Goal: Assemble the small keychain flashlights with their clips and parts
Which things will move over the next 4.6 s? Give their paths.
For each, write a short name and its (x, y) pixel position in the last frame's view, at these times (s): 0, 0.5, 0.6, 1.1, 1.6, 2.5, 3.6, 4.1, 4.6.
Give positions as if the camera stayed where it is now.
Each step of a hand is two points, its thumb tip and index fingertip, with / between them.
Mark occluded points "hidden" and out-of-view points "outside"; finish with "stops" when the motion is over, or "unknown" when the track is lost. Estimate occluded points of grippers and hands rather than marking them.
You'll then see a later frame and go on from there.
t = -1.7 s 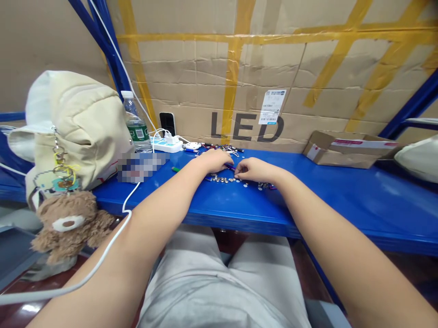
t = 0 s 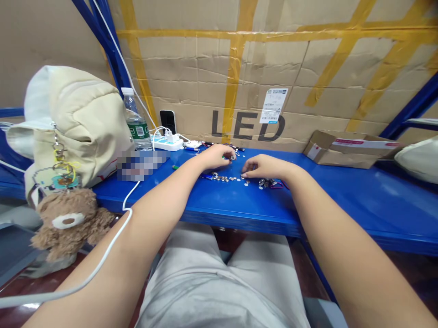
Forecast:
purple keychain flashlight: (229, 159) (231, 160) (230, 159) (232, 160) (234, 159) (233, 159) (233, 159) (237, 155) (237, 154)
left hand: (228, 162)/(235, 160) (230, 165)/(235, 163) (230, 165)/(235, 164) (230, 166)/(236, 165) (232, 166)/(235, 166) (232, 166)/(237, 164) (232, 166)/(233, 166) (239, 160)/(241, 159) (241, 154)/(244, 153)
right hand: (247, 177)/(243, 176) (248, 174)/(242, 176) (248, 175)/(241, 176) (245, 177)/(241, 178) (241, 159)/(239, 158) (243, 179)/(239, 180) (240, 159)/(236, 160) (239, 157)/(237, 152) (238, 164)/(235, 146)

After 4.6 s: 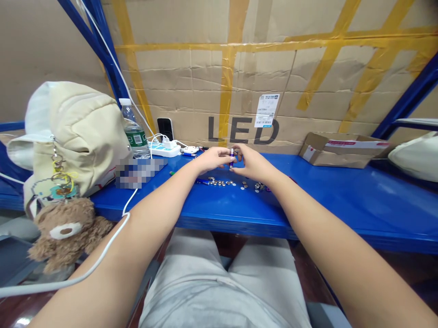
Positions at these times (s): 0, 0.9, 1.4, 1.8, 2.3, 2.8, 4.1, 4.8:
right hand: (233, 169)/(230, 151) (233, 167)/(236, 148) (232, 168)/(236, 148) (232, 168)/(238, 148) (232, 168)/(234, 146) (232, 166)/(237, 145) stops

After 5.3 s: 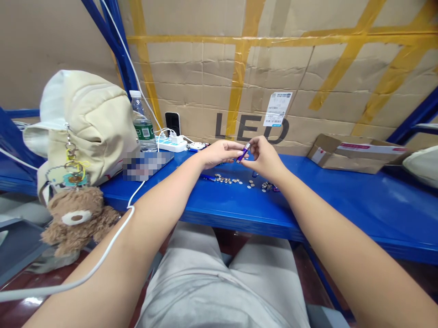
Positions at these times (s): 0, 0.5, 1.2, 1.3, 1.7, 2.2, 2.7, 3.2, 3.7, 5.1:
left hand: (244, 154)/(250, 150) (243, 153)/(250, 149) (246, 157)/(252, 150) (245, 157)/(252, 150) (246, 156)/(252, 148) (246, 158)/(250, 151) (246, 156)/(251, 150) (245, 158)/(250, 151) (244, 155)/(246, 148) (237, 154)/(238, 159)
right hand: (238, 161)/(248, 146) (241, 157)/(254, 149) (246, 158)/(257, 153) (246, 158)/(256, 154) (243, 157)/(257, 153) (244, 158)/(255, 154) (244, 157)/(253, 153) (243, 159)/(249, 153) (241, 161)/(244, 144) (243, 160)/(242, 156)

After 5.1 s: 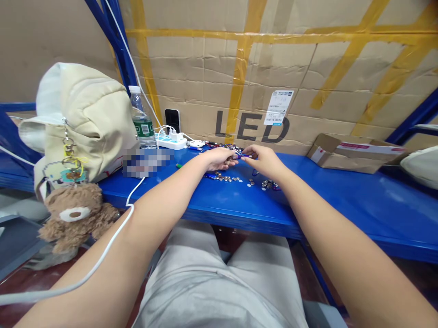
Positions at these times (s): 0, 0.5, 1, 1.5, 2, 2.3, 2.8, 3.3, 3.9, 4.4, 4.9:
purple keychain flashlight: (241, 156) (242, 156) (243, 147) (242, 148) (241, 150) (242, 149) (243, 149) (243, 152) (242, 155) stops
left hand: (237, 153)/(238, 157) (236, 151)/(239, 146) (240, 140)/(241, 129) (246, 140)/(245, 127) (225, 166)/(226, 161) (225, 167)/(227, 168) (243, 147)/(243, 147) (245, 148)/(245, 149) (217, 169)/(218, 168) (221, 168)/(221, 169) (217, 172)/(218, 171)

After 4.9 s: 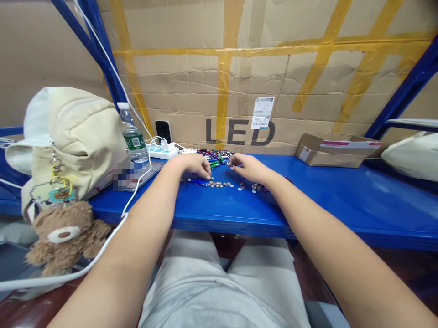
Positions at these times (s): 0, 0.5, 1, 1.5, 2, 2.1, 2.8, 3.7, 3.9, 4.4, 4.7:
purple keychain flashlight: (231, 161) (230, 159) (230, 159) (248, 142) (244, 145) (244, 145) (243, 146) (237, 157) (236, 156) (231, 156) (230, 158)
left hand: (208, 179)/(210, 178) (225, 158)/(227, 156) (229, 163)/(230, 161) (243, 178)/(246, 175) (244, 181)/(247, 181) (247, 182)/(250, 180) (257, 188)/(261, 190) (233, 156)/(230, 153) (233, 154)/(232, 150) (229, 147)/(226, 161) (229, 152)/(225, 165)
right hand: (234, 167)/(229, 165) (233, 169)/(228, 167) (230, 169)/(226, 167) (246, 147)/(245, 142) (242, 151)/(241, 147) (242, 152)/(241, 147) (242, 154)/(240, 149) (239, 161)/(234, 160) (239, 157)/(241, 165) (236, 159)/(232, 162) (235, 161)/(230, 163)

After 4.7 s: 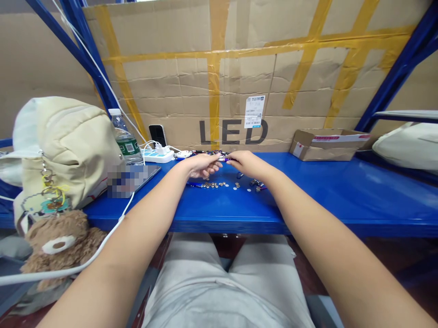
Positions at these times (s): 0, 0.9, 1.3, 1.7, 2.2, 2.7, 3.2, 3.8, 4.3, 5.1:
purple keychain flashlight: (224, 159) (230, 153) (231, 156) (235, 158) (230, 153) (232, 157) (231, 153) (233, 153) (232, 153) (233, 159)
left hand: (223, 153)/(220, 166) (226, 151)/(221, 162) (229, 159)/(221, 167) (230, 162)/(224, 165) (225, 157)/(220, 165) (226, 163)/(219, 163) (230, 151)/(229, 159) (231, 157)/(229, 162) (231, 158)/(230, 161) (230, 162)/(227, 166)
right hand: (229, 161)/(224, 164) (234, 152)/(233, 154) (235, 150)/(241, 161) (236, 148)/(248, 164) (234, 150)/(241, 159) (236, 149)/(249, 165) (233, 150)/(234, 155) (232, 156)/(229, 159) (231, 158)/(226, 154) (233, 166)/(231, 162)

